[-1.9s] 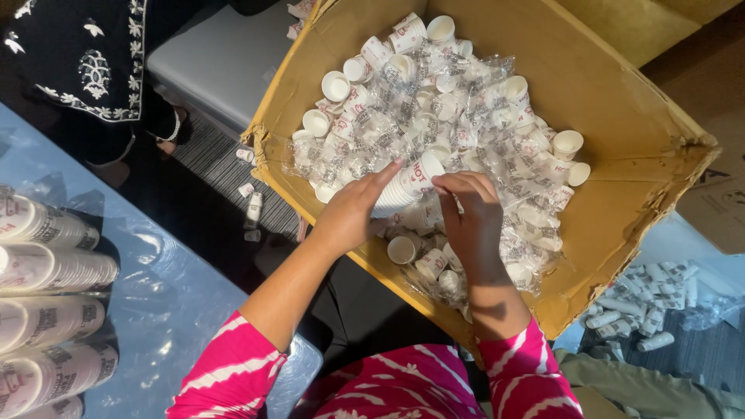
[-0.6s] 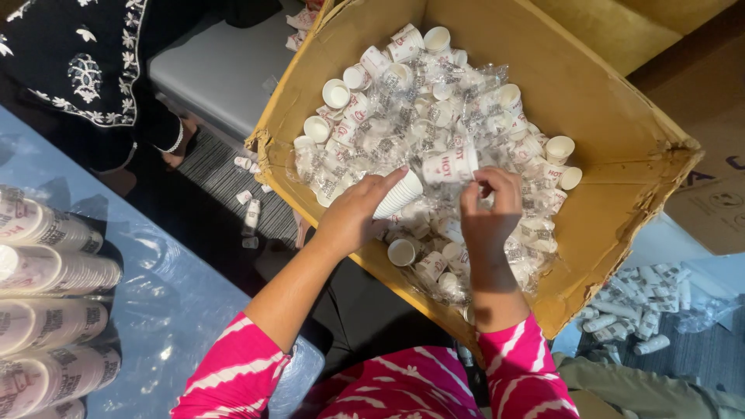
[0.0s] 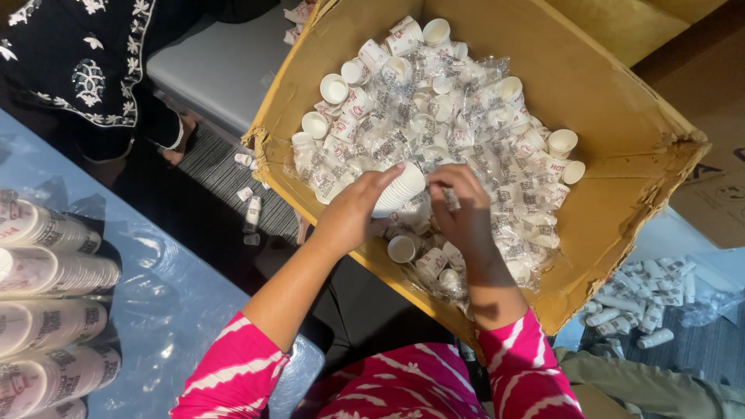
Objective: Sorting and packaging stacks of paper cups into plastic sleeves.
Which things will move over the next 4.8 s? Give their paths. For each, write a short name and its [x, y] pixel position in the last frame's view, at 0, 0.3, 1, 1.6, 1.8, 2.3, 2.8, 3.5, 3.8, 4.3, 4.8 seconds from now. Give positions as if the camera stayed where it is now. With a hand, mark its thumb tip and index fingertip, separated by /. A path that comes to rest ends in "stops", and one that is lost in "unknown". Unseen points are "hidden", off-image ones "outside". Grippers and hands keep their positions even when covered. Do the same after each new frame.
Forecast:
tall stack of white paper cups: [392, 193] [390, 190] [393, 203] [393, 203] [402, 198] [461, 153] [438, 127] [153, 262] [145, 285] [154, 276] [144, 332]
clear plastic sleeve: hidden hidden hidden hidden hidden [360, 156] [304, 252] outside outside [142, 367] [112, 384]
white paper cup with red print: hidden [411, 208] [427, 169] hidden hidden hidden hidden hidden hidden hidden hidden
left hand: [387, 226]/[401, 166] [387, 222]/[391, 158] [390, 237]/[399, 167] [387, 225]/[366, 150] [335, 154]/[291, 118] [334, 143]/[331, 136] [215, 265]/[223, 256] outside/[133, 413] [100, 403]/[84, 388] [168, 392]/[82, 344] [183, 399]/[61, 333]
right hand: [434, 188]/[429, 180] [421, 203]/[421, 193] [450, 182]/[448, 173] [385, 213]/[423, 156] [396, 204]/[438, 156] [458, 160]/[515, 115] [435, 126]/[485, 72] [137, 285]/[169, 147] [130, 317]/[161, 167] [149, 315]/[228, 179] [166, 375]/[206, 268]

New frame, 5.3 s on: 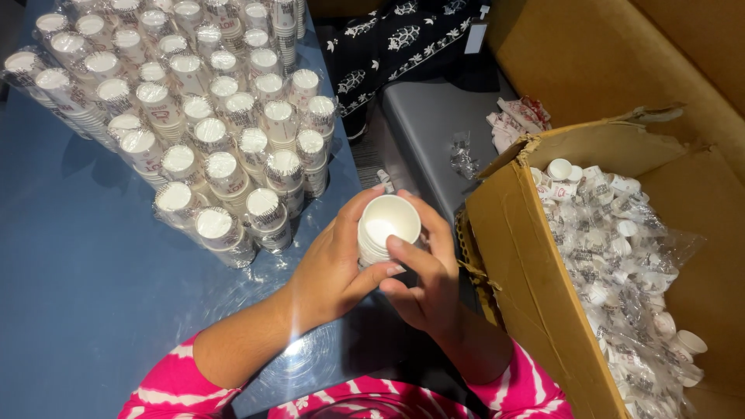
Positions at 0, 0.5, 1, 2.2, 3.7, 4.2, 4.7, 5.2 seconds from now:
tall stack of white paper cups: [387, 233] [379, 233] [375, 249] [359, 290] [318, 181] stops
clear plastic sleeve: [378, 254] [383, 237] [375, 245] [359, 298] [318, 181] stops
large open cardboard box of cups: [617, 268] [617, 268] [617, 268] [617, 268] [617, 268] [647, 287] [656, 285] [641, 273]
left hand: [393, 269]/[373, 190] [385, 244]/[384, 196] [377, 248]/[361, 191] [330, 301]/[338, 242] [367, 270]/[374, 259] [397, 315]/[413, 307] [523, 256]/[534, 249] [513, 261]/[517, 248]
right hand: [390, 286]/[399, 238] [384, 255]/[386, 242] [400, 234]/[403, 227] [364, 221]/[357, 220] [501, 216]/[522, 188] [513, 302]/[512, 261] [459, 322]/[469, 283] [537, 303]/[534, 317]

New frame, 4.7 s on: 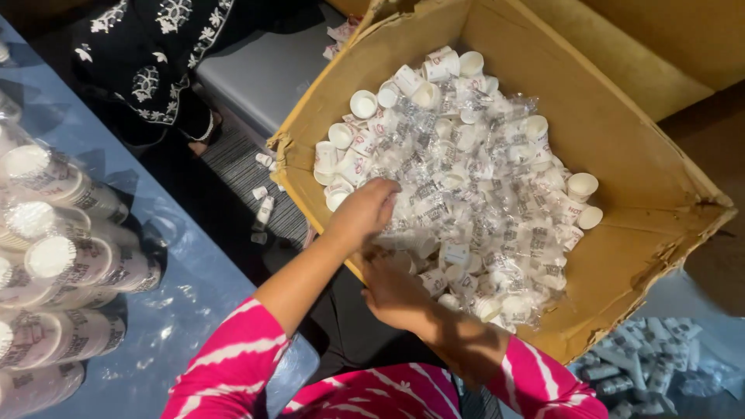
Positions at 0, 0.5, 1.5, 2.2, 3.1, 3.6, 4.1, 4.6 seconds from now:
short stack of white paper cups: hidden hidden [407, 203] [400, 194] [263, 272] [106, 386] [88, 414] [85, 415]
large open cardboard box of cups: [489, 186] outside stops
left hand: [390, 202]/[396, 190] [387, 209]/[386, 193] [411, 222]/[417, 183] [402, 209]/[410, 173] [296, 286]/[262, 231] [154, 389]/[71, 377] [135, 412]/[43, 402] [134, 411]/[40, 403]
right hand: [364, 297]/[355, 255] [428, 232]/[434, 244] [444, 207]/[449, 193] [441, 208]/[443, 208] [299, 265]/[273, 254] [377, 131]/[365, 98] [345, 163]/[331, 134] [341, 122]/[334, 101]

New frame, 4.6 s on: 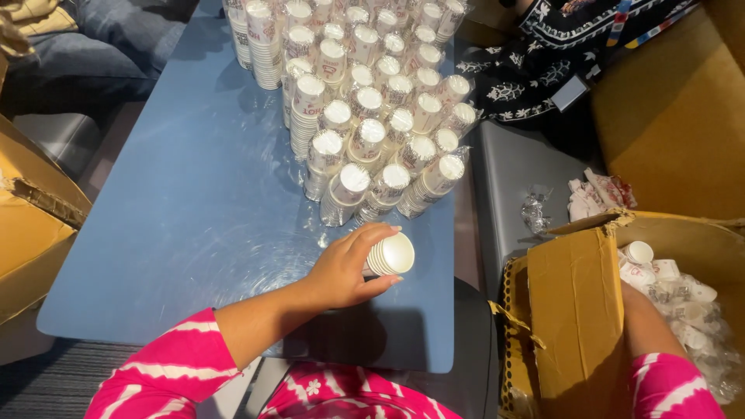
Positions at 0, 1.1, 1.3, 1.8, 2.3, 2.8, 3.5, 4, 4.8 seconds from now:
short stack of white paper cups: [388, 255] [402, 284] [398, 271] [384, 252] [391, 260] [396, 269] [395, 254] [396, 277] [363, 251]
nested white paper cups with red print: hidden [477, 245] [421, 242] [448, 227] hidden hidden hidden hidden hidden
white paper cup with red print: hidden [497, 276] [449, 271] [464, 265] [443, 273] [420, 270] hidden hidden hidden
left hand: [395, 280]/[392, 228] [407, 312]/[425, 264] [404, 303]/[418, 254] [398, 279]/[393, 226] [397, 285]/[407, 237] [398, 292]/[416, 248] [398, 286]/[390, 224] [394, 294]/[391, 260] [382, 282]/[365, 237]
right hand: [594, 265]/[602, 249] [498, 245]/[491, 236] [446, 242]/[442, 232] [456, 245]/[450, 242] [448, 245]/[440, 221] [431, 230]/[432, 210] [388, 276]/[411, 223] [387, 300]/[425, 247] [377, 285]/[394, 229]

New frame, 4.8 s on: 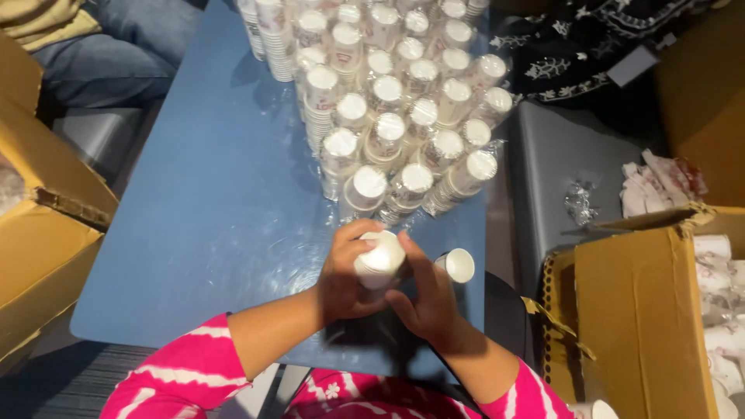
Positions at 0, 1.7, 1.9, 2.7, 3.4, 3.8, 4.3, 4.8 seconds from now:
short stack of white paper cups: [378, 261] [419, 284] [419, 281] [418, 270] [391, 250] [406, 266] [394, 260] [390, 257]
white paper cup with red print: hidden hidden hidden outside [445, 253] [468, 272] hidden hidden
white paper cup with red print: hidden hidden hidden [734, 243] [422, 266] [431, 245] [431, 245] [447, 250]
left hand: [401, 291]/[378, 247] [415, 312]/[431, 277] [417, 311]/[432, 274] [417, 302]/[427, 261] [402, 274]/[391, 234] [403, 286]/[408, 244] [408, 290]/[403, 260] [406, 280]/[391, 238]

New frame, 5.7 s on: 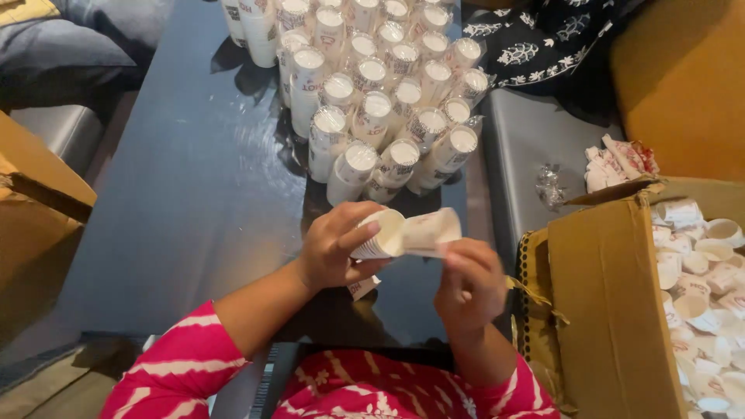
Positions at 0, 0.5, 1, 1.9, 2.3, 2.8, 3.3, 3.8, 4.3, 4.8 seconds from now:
short stack of white paper cups: [376, 235] [319, 205] [406, 284] [671, 336] [653, 334] [635, 373] [645, 341] [656, 339] [653, 338] [646, 341]
flattened paper cup with red print: [363, 286] [429, 297] [483, 305] hidden hidden hidden hidden hidden hidden hidden
white paper cup with red print: hidden hidden hidden [730, 338] [675, 339] hidden hidden hidden hidden hidden
white paper cup with red print: hidden hidden hidden hidden hidden hidden hidden hidden [710, 343] [667, 344]
left hand: [389, 259]/[374, 221] [337, 225]/[298, 199] [400, 305]/[417, 272] [664, 355]/[698, 307] [625, 351]/[677, 328] [605, 376]/[673, 388] [626, 358]/[677, 337] [636, 357]/[683, 328] stops
right hand: [450, 246]/[457, 247] [329, 284]/[326, 247] [496, 288]/[510, 269] [743, 363]/[744, 357] [714, 372]/[743, 354] [690, 360]/[706, 327] [680, 353]/[698, 339] [656, 354]/[676, 334] [701, 350]/[716, 357] [664, 359]/[663, 342]

